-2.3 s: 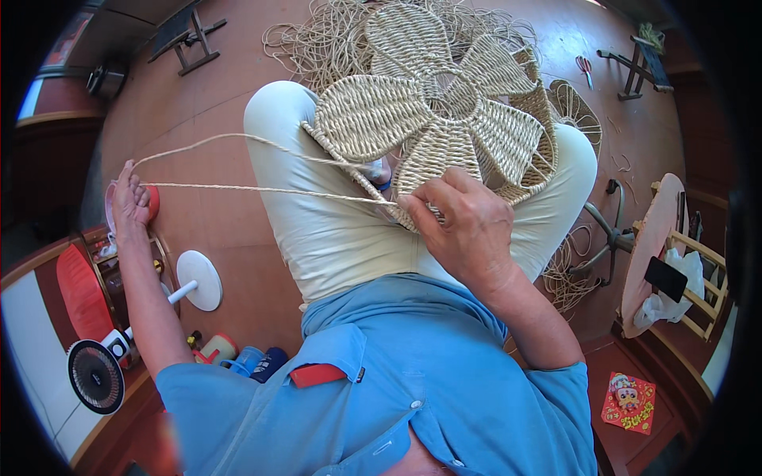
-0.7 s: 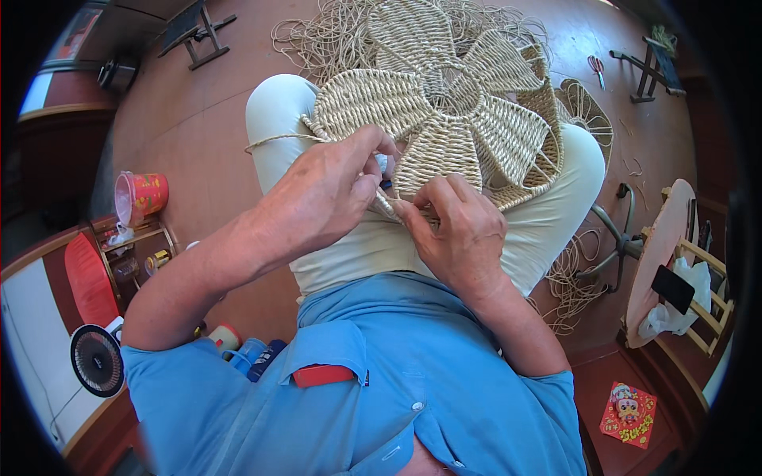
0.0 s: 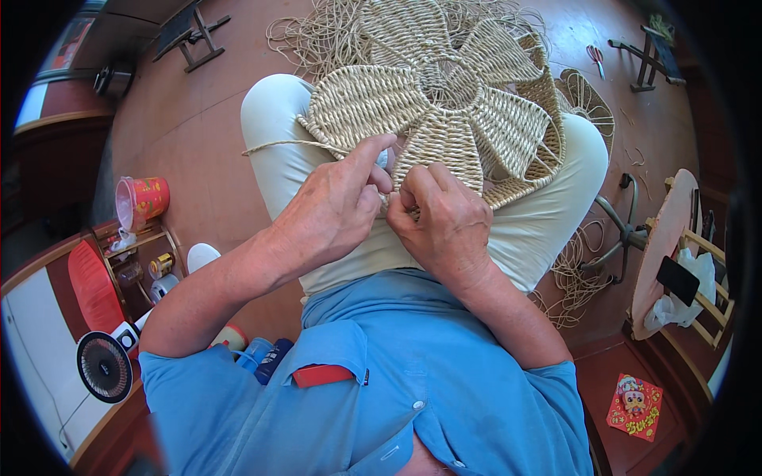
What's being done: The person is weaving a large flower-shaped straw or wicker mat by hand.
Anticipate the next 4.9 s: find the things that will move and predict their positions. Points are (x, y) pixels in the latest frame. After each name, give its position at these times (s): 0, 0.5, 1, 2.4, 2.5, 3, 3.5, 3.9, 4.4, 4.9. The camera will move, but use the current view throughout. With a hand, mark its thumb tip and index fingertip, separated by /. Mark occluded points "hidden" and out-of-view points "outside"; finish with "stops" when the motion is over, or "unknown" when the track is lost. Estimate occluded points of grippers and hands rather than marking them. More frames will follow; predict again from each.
long straw weaving cord: (288, 142) (299, 155) (299, 158) (318, 176) (305, 186) (314, 177) (324, 174) (332, 167) (325, 167) (324, 169)
left hand: (363, 188)/(394, 137) (381, 190)/(402, 153) (403, 168)/(408, 147) (157, 166)/(164, 155) (166, 166)/(168, 158) (404, 249)/(412, 220) (375, 211)/(370, 205) (383, 211)/(375, 210) (405, 205)/(399, 204) (417, 202)/(406, 199)
right hand: (402, 194)/(417, 201) (418, 211)/(426, 200) (425, 204)/(428, 195) (595, 189)/(584, 183) (560, 210)/(549, 206) (458, 222)/(457, 216) (457, 218)/(455, 206) (454, 222)/(450, 210) (484, 210)/(493, 164) (472, 206)/(452, 195)

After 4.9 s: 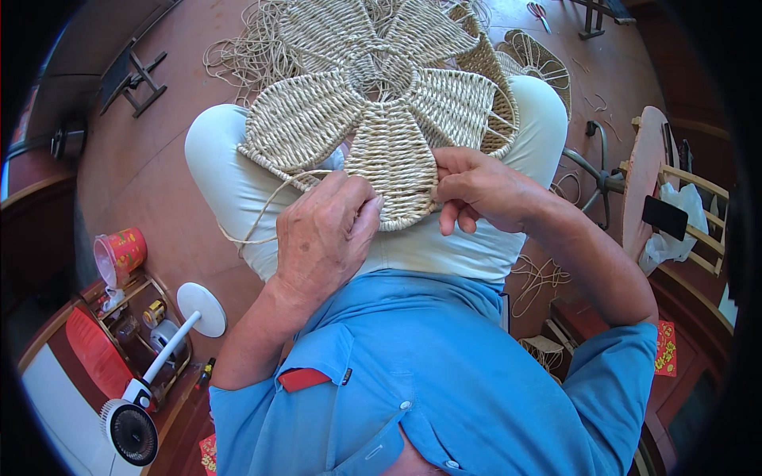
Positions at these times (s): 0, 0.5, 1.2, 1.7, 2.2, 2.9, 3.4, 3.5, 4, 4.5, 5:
flower-shaped woven straw piece: (380, 87) (380, 85) (377, 85) (381, 84) (381, 86) (381, 86) (392, 93) (388, 92) (389, 88) (394, 87) (396, 87)
long straw weaving cord: (276, 193) (273, 195) (276, 193) (249, 226) (383, 156) (515, 187) (541, 192) (543, 183) (524, 177) (540, 180) (537, 177)
left hand: (376, 204)/(364, 204) (385, 202)/(386, 193) (405, 200)/(403, 192) (417, 163)/(420, 152) (105, 159)/(107, 154) (351, 186)/(351, 175) (445, 196)/(423, 191) (446, 193)/(428, 188) (445, 190)/(435, 182) stops
right hand: (433, 194)/(412, 187) (435, 197)/(407, 179) (432, 197)/(426, 184) (420, 219)/(399, 126) (571, 157)/(554, 133) (613, 150)/(617, 153) (638, 174)/(637, 180) (635, 170)/(634, 171) (464, 206)/(458, 188) (470, 192)/(457, 158) (472, 193)/(451, 148)

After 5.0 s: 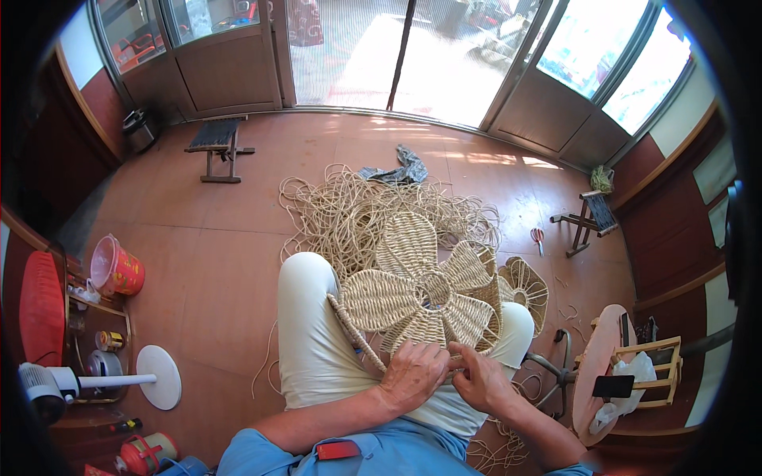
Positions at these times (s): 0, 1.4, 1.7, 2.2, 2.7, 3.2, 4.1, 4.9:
long straw weaving cord: (507, 367) (499, 361) (499, 362) (498, 362) (497, 362) (496, 361) (402, 332) (449, 364)
left hand: (443, 371)/(439, 363) (428, 379)/(429, 372) (425, 377)/(429, 369) (425, 372)/(425, 367) (426, 370)/(426, 364) (424, 367)/(425, 357) (369, 289)/(373, 259) (424, 382)/(443, 367)
right hand: (461, 375)/(454, 345) (438, 368)/(436, 366) (435, 367)/(434, 364) (429, 367)/(431, 364) (428, 368)/(422, 358) (429, 368)/(424, 359) (440, 370)/(445, 365) (451, 362)/(460, 357)

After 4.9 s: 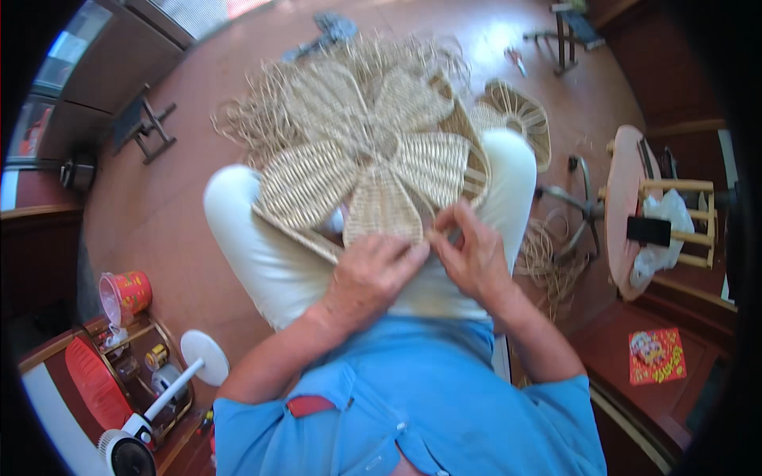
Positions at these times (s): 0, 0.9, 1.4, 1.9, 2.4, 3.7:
long straw weaving cord: (429, 238) (433, 238) (435, 241) (438, 245) (425, 245) (417, 252)
left hand: (404, 270)/(419, 246) (410, 269)/(415, 248) (414, 270)/(413, 255) (411, 270)/(418, 242) (382, 257)/(392, 245) (392, 267)/(403, 255)
right hand: (431, 234)/(440, 224) (437, 247)/(434, 233) (443, 246)/(434, 221) (446, 250)/(428, 196) (427, 240)/(413, 220) (414, 250)/(408, 243)

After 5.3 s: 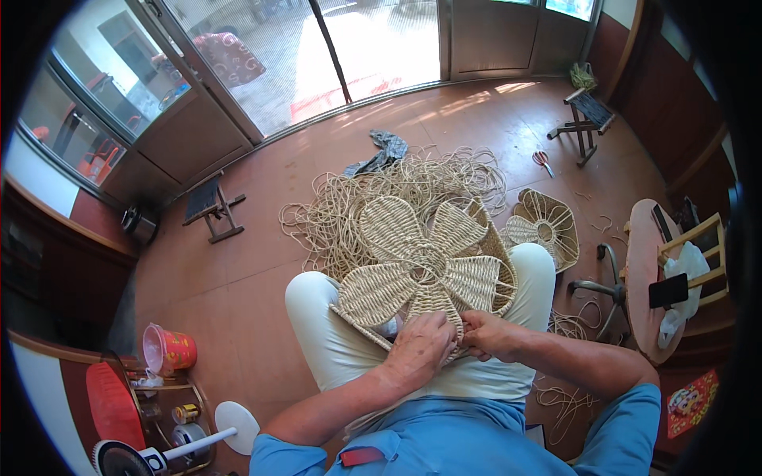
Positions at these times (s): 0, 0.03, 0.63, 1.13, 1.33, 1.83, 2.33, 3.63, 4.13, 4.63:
long straw weaving cord: (458, 339) (459, 339) (459, 339) (462, 337) (457, 343) (375, 313) (432, 273) (430, 321) (470, 307) (481, 257)
left hand: (453, 344)/(450, 338) (453, 344)/(450, 337) (453, 345)/(452, 334) (461, 346)/(465, 323) (439, 345)/(448, 322) (215, 282)/(228, 276) (395, 323)/(404, 315) (417, 325)/(419, 318) (427, 372)/(420, 344) (424, 377)/(424, 350)
right hand: (457, 344)/(449, 335) (457, 345)/(449, 335) (458, 341)/(447, 331) (463, 347)/(457, 309) (464, 350)/(461, 302) (493, 302)/(479, 287) (483, 296)/(485, 247) (446, 330)/(439, 319) (484, 312)/(485, 315) (474, 339)/(478, 334)

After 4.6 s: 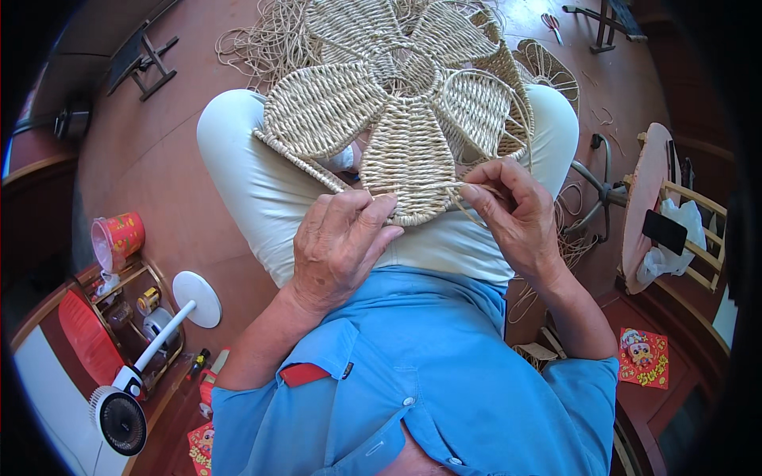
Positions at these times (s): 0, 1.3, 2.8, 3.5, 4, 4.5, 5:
flower-shaped woven straw piece: (401, 82) (400, 81) (399, 81) (378, 82) (396, 80) stops
long straw weaving cord: (491, 76) (495, 68) (509, 78) (393, 146) (245, 229) (298, 215) (355, 202)
left hand: (390, 232)/(393, 195) (394, 233)/(403, 199) (370, 159)/(370, 147) (367, 201)/(372, 199) (115, 239)/(118, 234) (230, 198)/(230, 181) (350, 215)/(339, 210)
right hand: (467, 189)/(472, 182) (450, 201)/(455, 198) (416, 196)/(418, 181) (423, 105)/(419, 99) (459, 151)/(457, 146) (460, 176)/(459, 166) (439, 191)/(443, 184)

